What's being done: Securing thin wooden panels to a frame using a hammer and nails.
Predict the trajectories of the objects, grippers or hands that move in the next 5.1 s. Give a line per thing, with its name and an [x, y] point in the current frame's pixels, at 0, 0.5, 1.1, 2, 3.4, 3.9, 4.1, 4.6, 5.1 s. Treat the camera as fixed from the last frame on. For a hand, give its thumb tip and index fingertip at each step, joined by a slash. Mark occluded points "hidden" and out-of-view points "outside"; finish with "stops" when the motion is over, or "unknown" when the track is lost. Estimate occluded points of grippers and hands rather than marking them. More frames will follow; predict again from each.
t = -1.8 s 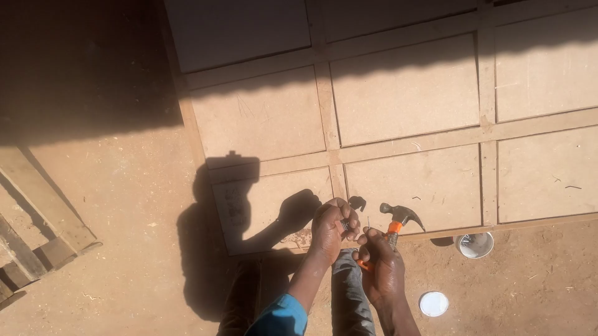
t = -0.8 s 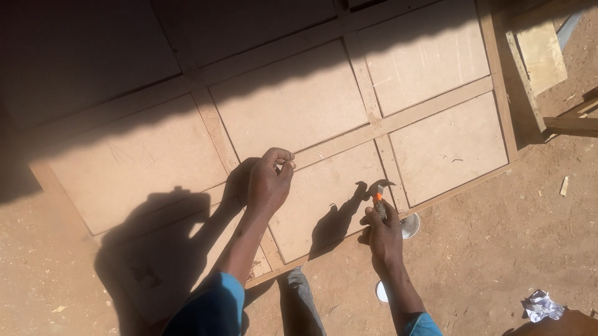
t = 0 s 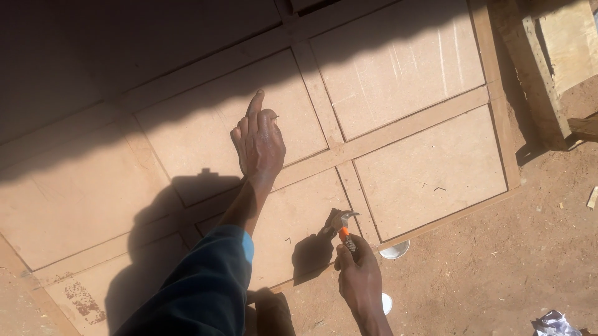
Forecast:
claw hammer with orange and black handle: [344, 231] [340, 232] [341, 237] [346, 241] [338, 246] stops
thin rectangular wooden panel: [232, 127] [232, 127] [232, 127] [232, 127] [235, 120] [217, 121] [218, 124] [223, 132] [235, 131]
small steel nail: [276, 117] [282, 129] [280, 131] [259, 117] [201, 149] hidden hidden hidden [212, 160]
left hand: [267, 124]/[274, 123] [272, 130]/[283, 130] [268, 133]/[280, 134] [248, 121]/[258, 119] [194, 155]/[205, 149] [140, 224]/[163, 218] [138, 199]/[150, 193] [142, 220]/[158, 213] [205, 165]/[214, 164]
right hand: [343, 246]/[339, 237] [334, 248]/[330, 240] [331, 253]/[334, 243] [338, 256]/[341, 244] [303, 114]/[317, 132] [260, 79]/[261, 104] [281, 118]/[286, 135] [286, 123]/[312, 162] [295, 127]/[327, 143]

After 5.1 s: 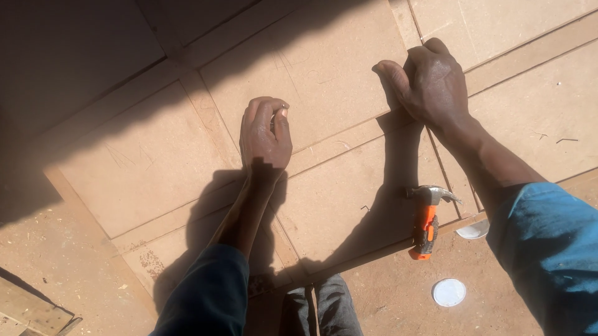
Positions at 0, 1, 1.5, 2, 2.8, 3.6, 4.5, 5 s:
small steel nail: [285, 106] hidden hidden hidden [363, 76] [371, 80] stops
left hand: [278, 112]/[287, 111] [239, 74]/[238, 79] [245, 74]/[244, 82] [246, 74]/[245, 79] [362, 74]/[364, 76] [362, 81]/[372, 86] [363, 87]/[372, 92] [361, 86]/[371, 89]
right hand: [379, 63]/[418, 83] [400, 93]/[405, 74] [400, 95]/[405, 77] [401, 94]/[408, 75] [399, 92]/[404, 75] [401, 96]/[403, 82] [399, 99]/[401, 86] [442, 218]/[460, 207]

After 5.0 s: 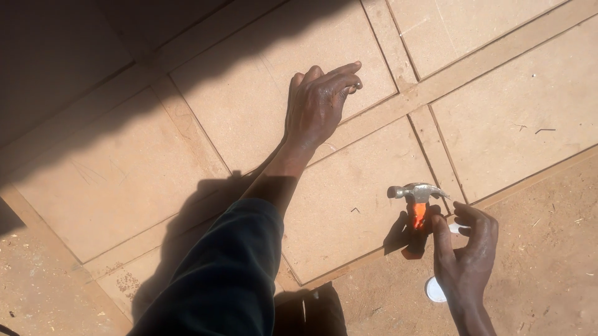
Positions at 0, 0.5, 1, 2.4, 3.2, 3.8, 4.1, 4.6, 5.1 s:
claw hammer with orange and black handle: [419, 212] [426, 197] [418, 98] [454, 66] [442, 72] [440, 75] [441, 77] [448, 81] [448, 72]
small steel nail: [357, 85] [362, 85] [360, 84] [359, 89] [366, 83] [364, 82] [363, 81] [365, 78] [362, 72]
left hand: [347, 88]/[357, 91] [354, 88]/[363, 90] [348, 80]/[363, 90] [361, 92]/[361, 85] [362, 82]/[358, 87] [362, 81]/[356, 88] [362, 79]/[358, 86] [353, 80]/[361, 85] [350, 71]/[355, 78]
right hand: [438, 219]/[454, 206] [416, 214]/[427, 211] [404, 142]/[431, 103] [436, 92]/[463, 68] [434, 95]/[447, 80] [432, 97]/[445, 81] [429, 101]/[445, 83] [432, 99]/[450, 84] [430, 81]/[440, 81]

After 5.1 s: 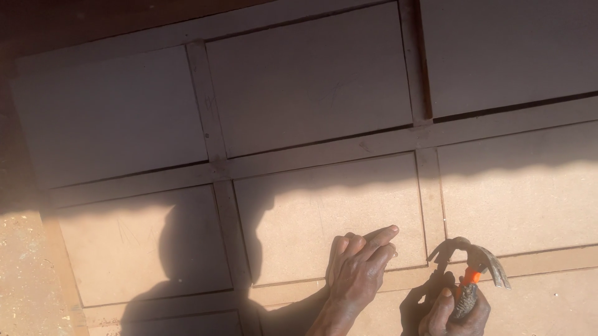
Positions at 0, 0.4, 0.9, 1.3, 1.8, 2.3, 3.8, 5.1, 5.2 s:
left hand: [385, 246]/[388, 256] [386, 249]/[389, 263] [383, 255]/[388, 263] [381, 256]/[388, 264] [378, 256]/[387, 263] [383, 256]/[383, 266] [393, 260]/[388, 258] [374, 259]/[378, 239] [377, 259]/[369, 230]
right hand: [454, 288]/[463, 285] [455, 295]/[466, 289] [454, 296]/[467, 292] [452, 301]/[465, 292] [451, 298]/[464, 292] [450, 295]/[466, 289] [452, 293]/[465, 285] [452, 297]/[464, 288] [453, 298]/[464, 289]

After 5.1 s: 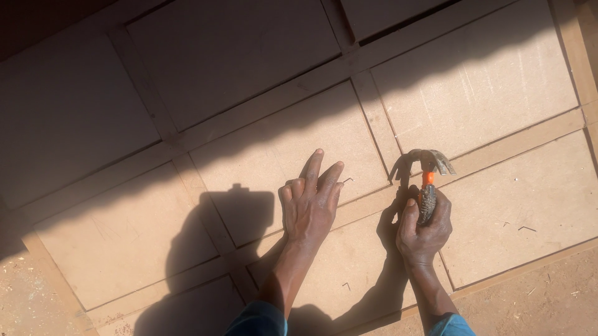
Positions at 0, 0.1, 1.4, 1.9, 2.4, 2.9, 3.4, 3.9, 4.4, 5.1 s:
claw hammer with orange and black handle: [428, 178] [428, 178] [431, 180] [421, 231] [411, 235] [374, 212] [491, 280] [382, 219] [393, 224] [382, 196]
left hand: [338, 186]/[336, 165] [341, 185]/[326, 160] [324, 180]/[312, 155] [323, 182]/[311, 157] [322, 178]/[312, 153] [321, 179]/[309, 154] [325, 179]/[310, 152] [328, 177]/[314, 152] [326, 177]/[312, 152] [322, 176]/[310, 151]
right hand: [416, 200]/[426, 189] [417, 200]/[427, 190] [421, 202]/[429, 193] [414, 253]/[421, 239] [402, 259]/[416, 238] [367, 244]/[379, 217] [367, 229]/[377, 205] [368, 242]/[381, 224] [357, 237]/[366, 211] [380, 232]/[382, 202]

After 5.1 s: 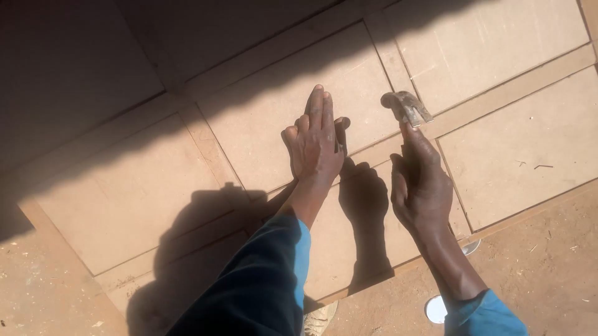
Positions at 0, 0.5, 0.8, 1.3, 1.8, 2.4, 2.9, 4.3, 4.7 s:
claw hammer with orange and black handle: [408, 122] [455, 259] [388, 230] [374, 230] [373, 239] [346, 213] [302, 199] [290, 185] [313, 186]
small steel nail: hidden hidden hidden hidden [344, 240] [271, 166] [275, 169] [270, 175] [270, 171]
handful of nails: hidden hidden [301, 189] [319, 242] hidden hidden hidden hidden hidden
left hand: [337, 122]/[325, 95] [336, 126]/[327, 98] [295, 163]/[308, 160] [331, 246]/[332, 213] [340, 242]/[345, 237] [265, 171]/[275, 170] [265, 169]/[278, 175] [262, 168]/[277, 178] [253, 165]/[266, 159]
right hand: [404, 164]/[409, 125] [407, 248]/[406, 237] [353, 229]/[345, 229] [339, 237]/[343, 240] [335, 244]/[340, 246] [345, 247]/[358, 204] [310, 233]/[313, 196] [304, 220]/[295, 186] [319, 216]/[319, 182]

